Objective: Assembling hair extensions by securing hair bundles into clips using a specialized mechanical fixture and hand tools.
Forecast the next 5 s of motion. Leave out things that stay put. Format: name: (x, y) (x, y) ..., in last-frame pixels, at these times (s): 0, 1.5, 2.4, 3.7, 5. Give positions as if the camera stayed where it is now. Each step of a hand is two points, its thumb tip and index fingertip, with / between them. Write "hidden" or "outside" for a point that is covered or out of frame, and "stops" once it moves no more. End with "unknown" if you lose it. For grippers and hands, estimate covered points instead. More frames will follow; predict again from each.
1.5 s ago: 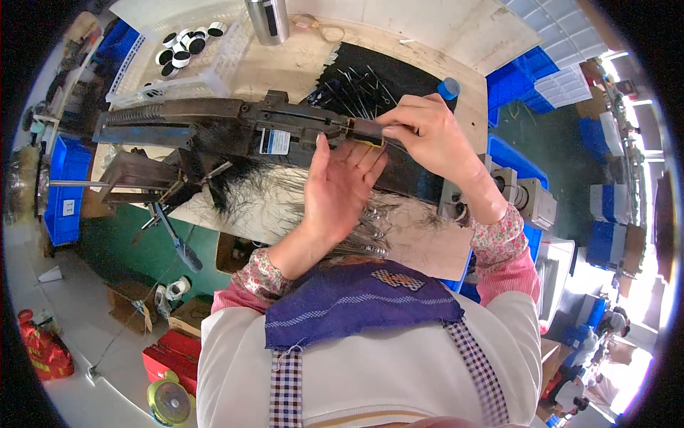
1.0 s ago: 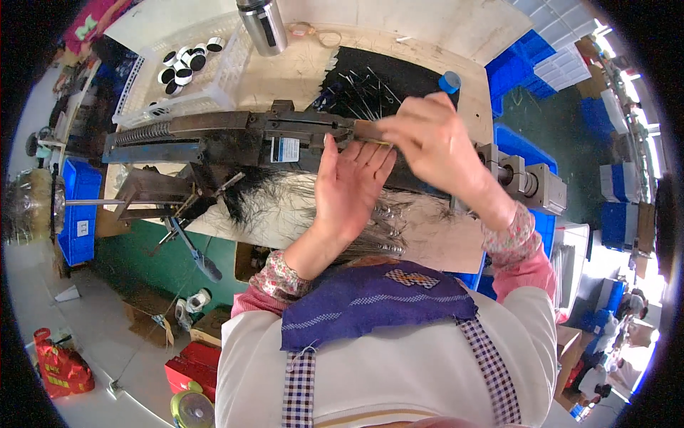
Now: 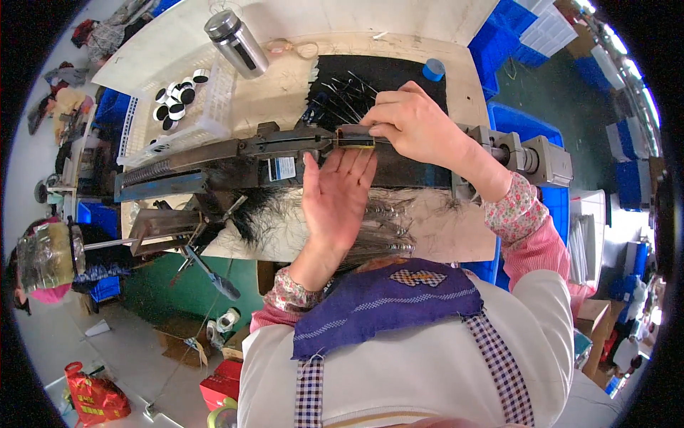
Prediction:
yellow bristle holder: (355, 140) (354, 137) (385, 164) stops
small flat metal comb: (356, 133) hidden (414, 200) (391, 153) (353, 134)
silver clamp handle: hidden hidden (343, 193) (293, 178) (276, 190)
blue-handled lever: (221, 282) (221, 282) (182, 295) (224, 282) (224, 282)
left hand: (303, 152)/(352, 143) (315, 143)/(352, 140) (193, 294)/(160, 298) (257, 195)/(257, 205) (336, 188)/(337, 185)
right hand: (377, 131)/(373, 128) (388, 149)/(386, 132) (411, 205)/(413, 186) (409, 151)/(396, 140) (349, 138)/(345, 126)

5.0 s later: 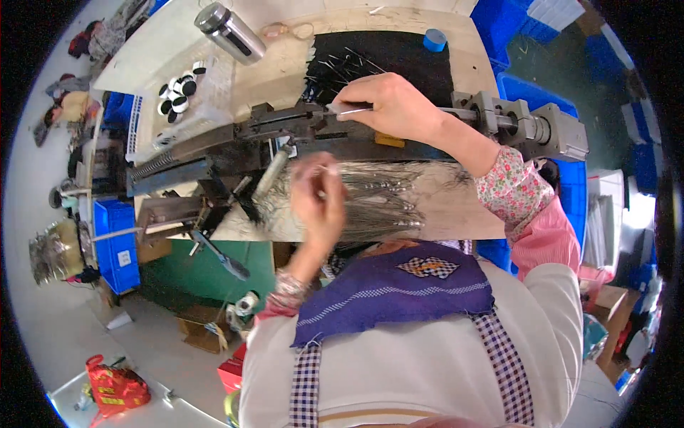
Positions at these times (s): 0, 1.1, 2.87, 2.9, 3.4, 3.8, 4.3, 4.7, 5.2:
yellow bristle holder: (389, 139) (399, 129) (372, 108) (370, 107) (351, 113) stops
small flat metal comb: (348, 109) hidden (362, 123) (361, 123) (354, 108) (367, 104) (361, 100) (372, 85) (380, 111)
silver clamp handle: (274, 171) (318, 167) stops
left hand: (333, 166)/(335, 162) (236, 192)/(249, 189) (319, 120)/(386, 99) (317, 120)/(386, 98) (297, 125)/(355, 107) (301, 120)/(354, 113) (304, 130)/(350, 112) (307, 129)/(351, 116) (328, 125)/(356, 109)
right hand: (343, 114)/(339, 102) (405, 125)/(413, 120) (391, 116)/(364, 97) (393, 128)/(363, 112) (374, 107)/(364, 101) (390, 106)/(378, 104) (381, 98)/(366, 94) (392, 82)/(378, 75) (409, 122)/(396, 109)

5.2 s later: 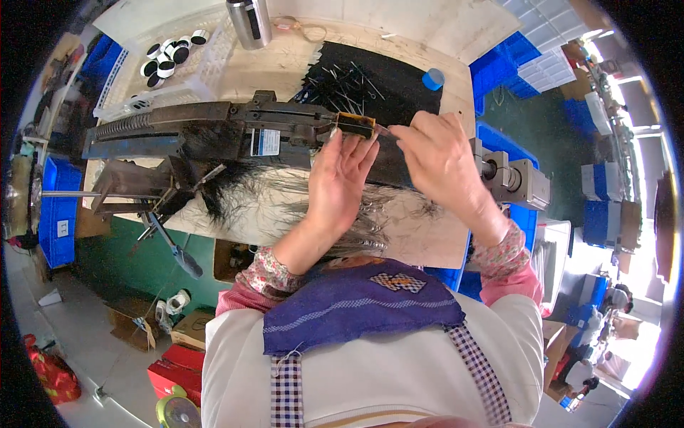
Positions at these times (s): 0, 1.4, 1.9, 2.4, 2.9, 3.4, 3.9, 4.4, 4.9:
yellow bristle holder: (355, 125) (354, 127) (352, 128) (352, 126) (354, 131) (352, 123) (352, 125) (348, 122) (379, 159)
small flat metal comb: (385, 132) (357, 108) (361, 125) (351, 119) (353, 124) (385, 151) (366, 116) (394, 143) (420, 171)
left hand: (329, 131)/(358, 123) (364, 164)/(356, 124) (358, 160)/(359, 126) (356, 163)/(357, 130) (352, 165)/(357, 126) (346, 160)/(351, 126) (353, 163)/(354, 136) (353, 154)/(352, 132) (361, 216)/(366, 171)
right hand: (408, 148)/(400, 134) (378, 113)/(368, 106) (388, 133)/(375, 125) (369, 123)/(359, 116) (369, 128)/(363, 120) (382, 151)/(361, 166) (383, 146)/(379, 105) (374, 145)/(367, 110) (380, 205)/(375, 195)

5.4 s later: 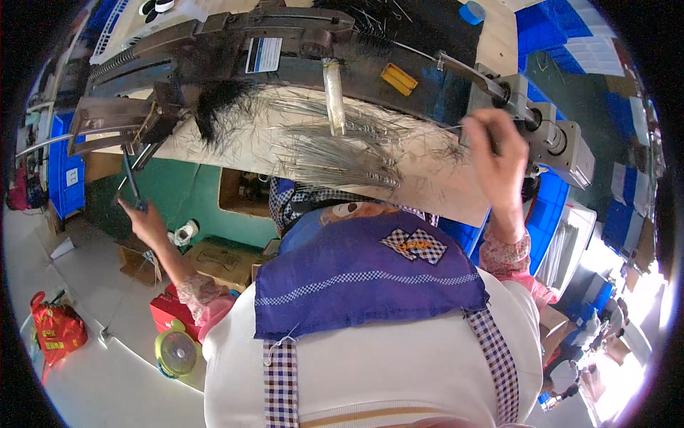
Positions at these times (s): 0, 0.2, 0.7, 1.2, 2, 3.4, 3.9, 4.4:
yellow bristle holder: (399, 79) (399, 79) (399, 79) (399, 79) (399, 79) (404, 79) (402, 123) (364, 43)
small flat metal comb: (472, 134) (540, 129) (480, 91) (417, 64) (410, 42) hidden hidden (391, 30)
silver clamp handle: (333, 97) (333, 97) (333, 97) (247, 55) (332, 90) stops
blue-handled lever: (139, 201) (149, 148) (175, 186) stops
thin metal wire: hidden (470, 127) (419, 52) hidden hidden hidden hidden hidden
left hand: (149, 201)/(119, 198) (192, 158)/(161, 146) (311, 118)/(322, 116) (205, 62)/(206, 68) (371, 44)/(366, 42) (202, 100)/(218, 102) (403, 51)/(407, 72) (378, 43)/(390, 58)
right hand: (463, 124)/(469, 120) (511, 113)/(509, 110) (449, 54)/(449, 43) (430, 71)/(423, 61) (402, 53)/(405, 39) (407, 72)/(422, 65) (411, 116)/(417, 104) (388, 40)/(375, 30)

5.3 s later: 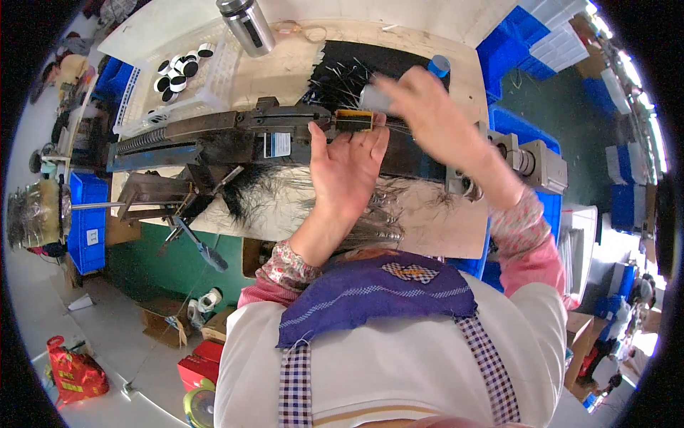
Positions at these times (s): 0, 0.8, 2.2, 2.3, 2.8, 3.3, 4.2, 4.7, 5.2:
yellow bristle holder: (354, 121) (355, 119) (372, 144) stops
small flat metal comb: (375, 100) (366, 100) hidden hidden (472, 137) (448, 123) (404, 102) (365, 109) (348, 117)
silver clamp handle: (335, 175) (335, 175) (335, 175) (335, 175) (335, 175) (335, 175) (335, 175) (335, 175) (301, 172)
blue-handled lever: (211, 256) (211, 256) (211, 256) (206, 251) (185, 227) (210, 256) stops
metal scissors: hidden hidden hidden hidden hidden (333, 189) (386, 146) hidden hidden
thin metal wire: hidden hidden hidden hidden (428, 167) (401, 128) hidden hidden hidden
left hand: (309, 121)/(366, 112) (309, 126)/(361, 120) (330, 250)/(323, 193) (252, 221)/(214, 203) (230, 233)/(200, 225) (331, 199)/(337, 201) (396, 150)/(384, 155) (311, 120)/(325, 102) (298, 141)/(327, 144)
right hand: (397, 109)/(380, 87) (386, 105)/(383, 97) (369, 192)/(364, 184) (371, 190)/(368, 183) (453, 153)/(451, 151) (429, 122)/(421, 112) (394, 116)/(397, 104) (358, 115)/(354, 102) (349, 123)/(344, 115)

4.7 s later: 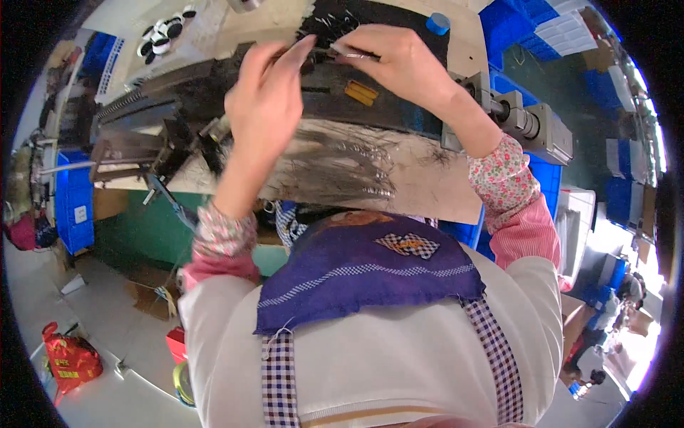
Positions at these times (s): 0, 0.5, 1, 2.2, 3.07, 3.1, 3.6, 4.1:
yellow bristle holder: (360, 93) (360, 93) (364, 91) (340, 71) (344, 62) stops
small flat metal comb: (355, 52) (337, 64) hidden (362, 55) (335, 77) (333, 75) (340, 57) (347, 45)
silver clamp handle: (219, 129) (277, 112) (314, 119) stops
left hand: (293, 61)/(308, 40) (277, 82)/(310, 85) (195, 140)/(221, 143) (350, 71)/(364, 81) (298, 62)/(369, 64) (299, 64)/(370, 65) (289, 60)/(353, 57) (280, 68)/(347, 62)
right hand: (346, 59)/(343, 45) (337, 70)/(332, 62) (376, 100)/(371, 88) (361, 66)/(350, 61) (364, 75)/(349, 54) (355, 89)/(339, 68) (362, 60)/(353, 51) (365, 58)/(367, 45)

